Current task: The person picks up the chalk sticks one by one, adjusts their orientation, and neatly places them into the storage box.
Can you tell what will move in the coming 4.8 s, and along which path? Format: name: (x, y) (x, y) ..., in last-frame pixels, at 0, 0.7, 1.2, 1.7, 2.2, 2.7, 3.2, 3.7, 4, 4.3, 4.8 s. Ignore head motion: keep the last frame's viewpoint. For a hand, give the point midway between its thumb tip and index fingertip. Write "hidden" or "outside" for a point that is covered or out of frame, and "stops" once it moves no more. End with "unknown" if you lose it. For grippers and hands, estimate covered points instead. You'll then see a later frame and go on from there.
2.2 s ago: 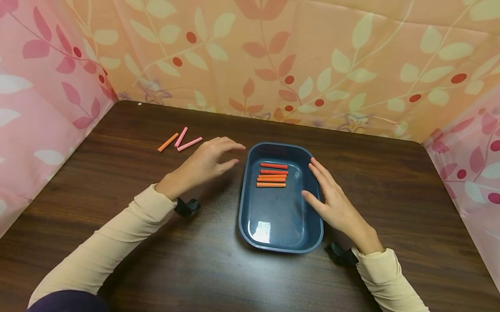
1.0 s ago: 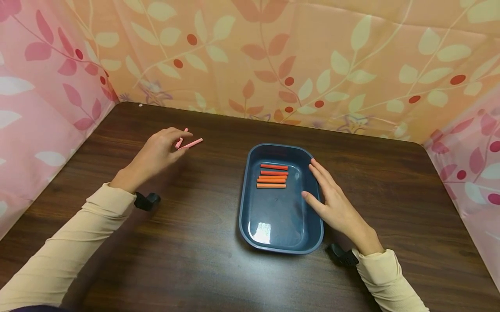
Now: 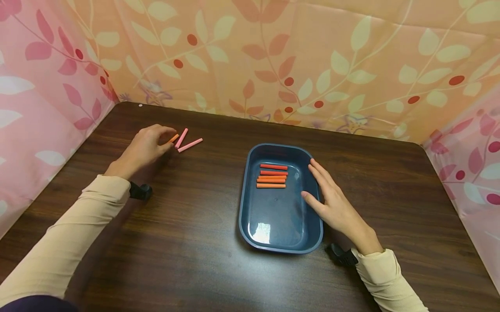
light orange chalk stick: (170, 141) (170, 142) (169, 142) (172, 140) (180, 141) (187, 141) (195, 142) (206, 143) (211, 143) (218, 145) (232, 149)
left hand: (171, 138) (169, 141) (167, 142) (169, 141) (176, 141) (184, 142) (193, 143) (203, 144) (208, 144) (215, 145) (230, 149)

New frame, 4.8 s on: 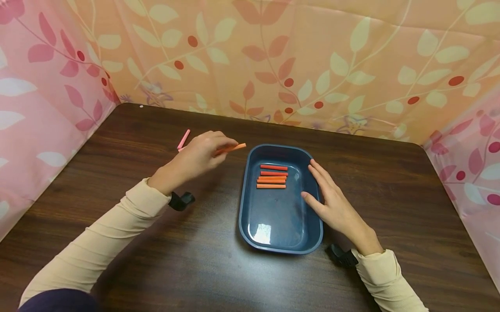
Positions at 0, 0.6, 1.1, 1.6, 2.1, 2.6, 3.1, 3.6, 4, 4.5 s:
light orange chalk stick: (232, 149) (247, 155) (260, 163) (270, 169) (275, 176) (277, 182) (277, 187) (274, 189) stops
left hand: (230, 149) (246, 157) (259, 165) (269, 172) (275, 179) (278, 184) (276, 190) (274, 191) (275, 188) (279, 186)

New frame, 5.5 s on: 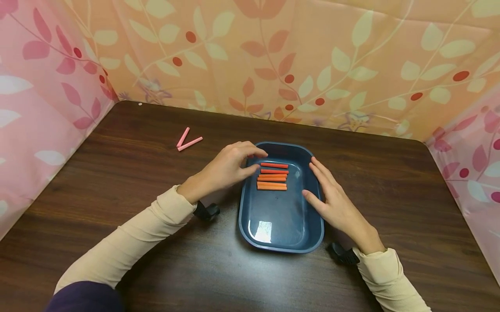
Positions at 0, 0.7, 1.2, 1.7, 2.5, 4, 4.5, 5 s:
pink chalk stick: (190, 144) (190, 144) (190, 144) (190, 144) (190, 144) (193, 147) (200, 148) (207, 149)
left hand: (262, 162) (242, 154) (232, 151) (219, 148) (201, 141) (189, 149) (195, 149) (203, 151)

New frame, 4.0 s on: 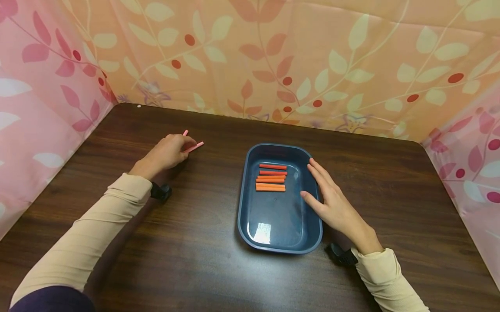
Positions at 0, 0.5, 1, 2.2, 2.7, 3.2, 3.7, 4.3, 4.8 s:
pink chalk stick: (192, 148) (199, 150) (206, 150) (234, 153) (247, 158) (261, 166) (271, 175) (276, 184) (276, 187)
left hand: (188, 150) (194, 150) (202, 152) (230, 156) (244, 162) (256, 169) (268, 178) (274, 185) (273, 189)

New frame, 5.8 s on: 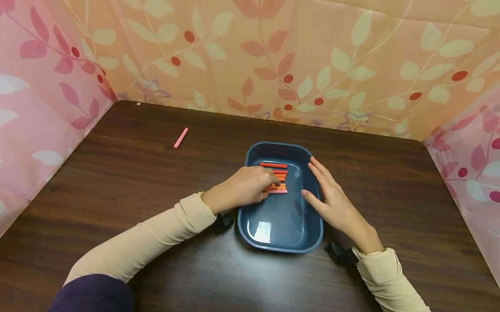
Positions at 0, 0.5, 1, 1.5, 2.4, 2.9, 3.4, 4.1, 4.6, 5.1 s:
left hand: (274, 191) (278, 189) (273, 177) (257, 161) (223, 145) (207, 138) (194, 137) (182, 137) stops

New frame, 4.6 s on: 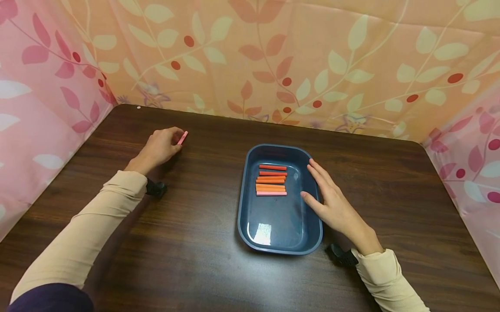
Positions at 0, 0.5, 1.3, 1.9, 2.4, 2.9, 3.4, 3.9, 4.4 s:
pink chalk stick: (181, 140) (183, 141) (190, 142) (200, 143) (215, 147) (227, 151) (246, 160) (261, 170) (271, 180)
left hand: (180, 139) (180, 141) (186, 143) (197, 144) (211, 148) (224, 152) (244, 163) (258, 172) (268, 182)

